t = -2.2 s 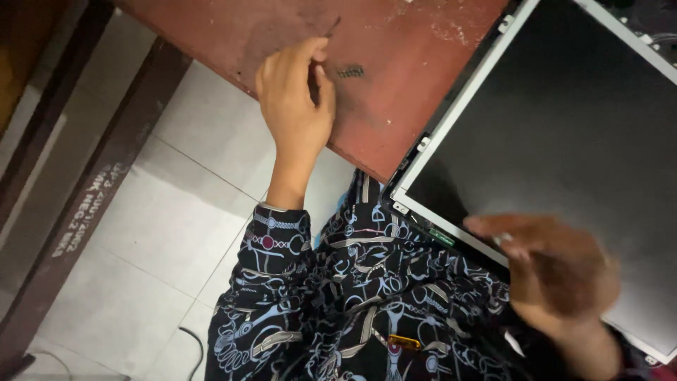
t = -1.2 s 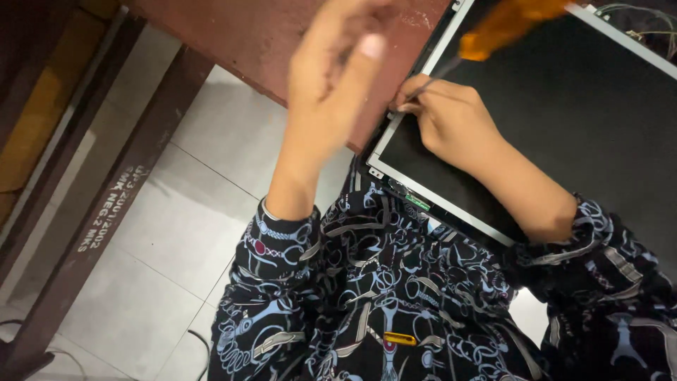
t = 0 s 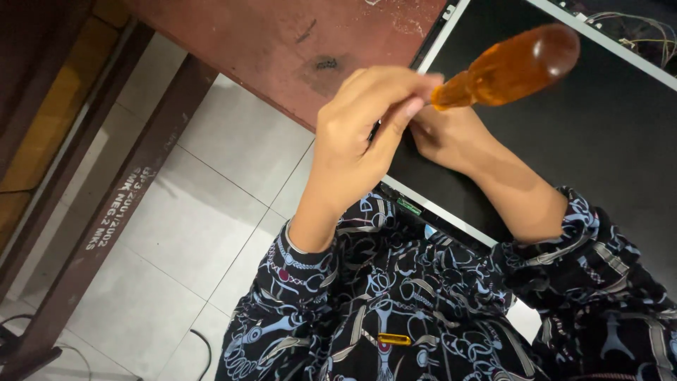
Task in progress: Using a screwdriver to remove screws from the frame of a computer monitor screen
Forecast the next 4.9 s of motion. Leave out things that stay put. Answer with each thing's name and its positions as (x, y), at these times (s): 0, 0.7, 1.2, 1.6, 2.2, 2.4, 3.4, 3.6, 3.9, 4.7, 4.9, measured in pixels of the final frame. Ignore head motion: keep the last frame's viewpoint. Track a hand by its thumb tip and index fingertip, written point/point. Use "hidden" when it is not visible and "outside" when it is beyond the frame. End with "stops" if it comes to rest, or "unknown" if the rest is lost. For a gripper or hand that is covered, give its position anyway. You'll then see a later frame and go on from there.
screwdriver with amber handle: (439, 98) (405, 90) (414, 96) (418, 99) (420, 110) (419, 105) (405, 97) (398, 101) (408, 114) (415, 112) (408, 103)
left hand: (416, 96)/(432, 82) (402, 96)/(400, 95) (415, 102)/(402, 102) (410, 107)/(411, 103) (416, 114)/(410, 112) (407, 112)/(414, 110) (402, 107)/(397, 104) (403, 108)/(391, 103) (411, 117)/(405, 109) (408, 113)/(407, 110) (407, 109)/(398, 108)
right hand: (411, 111)/(395, 117) (395, 118)/(387, 96) (400, 117)/(393, 112) (408, 106)/(398, 112) (398, 115)/(388, 115) (405, 112)/(389, 114) (387, 116)/(395, 111) (392, 116)/(399, 116) (390, 121)/(397, 119) (386, 121)/(395, 122) (390, 116)/(391, 116)

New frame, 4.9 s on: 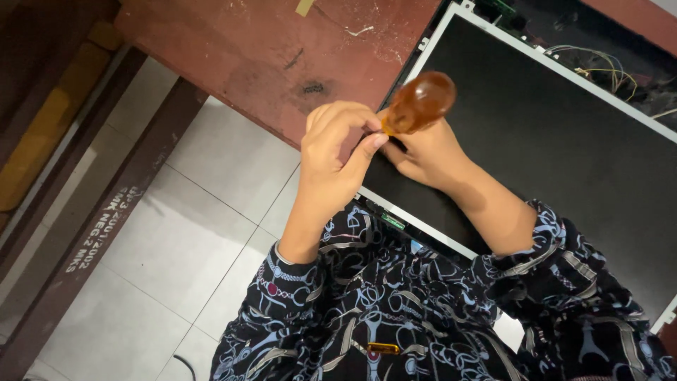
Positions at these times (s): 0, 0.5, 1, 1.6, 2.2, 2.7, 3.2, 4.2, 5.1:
screwdriver with amber handle: (388, 125) (391, 127) (392, 133) (382, 122) (400, 118) (390, 119) (407, 129) (435, 73) (454, 72)
left hand: (386, 132)/(378, 130) (387, 132)/(383, 129) (389, 135)/(386, 129) (387, 128)/(372, 129) (382, 128)/(385, 126) (383, 131)/(376, 129) (389, 133)/(393, 128) (362, 145)/(362, 134) (350, 142)/(362, 132)

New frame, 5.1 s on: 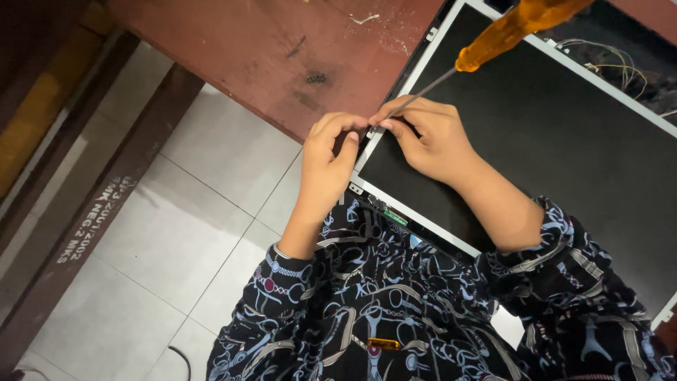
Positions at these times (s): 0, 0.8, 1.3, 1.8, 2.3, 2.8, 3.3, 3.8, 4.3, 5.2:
screwdriver with amber handle: (464, 64) (461, 73) (447, 70) (446, 65) (559, 80) (563, 80) (558, 84) (557, 87) (552, 92) (499, 94)
small dark screw: (370, 133) (370, 133) (370, 133) (371, 134) (363, 130) (362, 134) (360, 133) (340, 117) (297, 89) (306, 82)
left hand: (353, 134)/(366, 125) (363, 139)/(369, 126) (363, 139)/(370, 126) (368, 138)/(369, 130) (362, 130)/(363, 129) (361, 129)/(363, 132) (356, 126)/(363, 131) (331, 118)/(332, 114) (293, 97)/(295, 90) (302, 93)/(305, 81)
right hand: (378, 119)/(387, 132) (378, 119)/(380, 128) (378, 121)/(381, 130) (375, 123)/(382, 132) (396, 101)/(395, 104) (402, 96)/(402, 101) (398, 99)/(398, 102) (399, 99)/(399, 103) (409, 104)/(408, 111) (407, 110)/(407, 117)

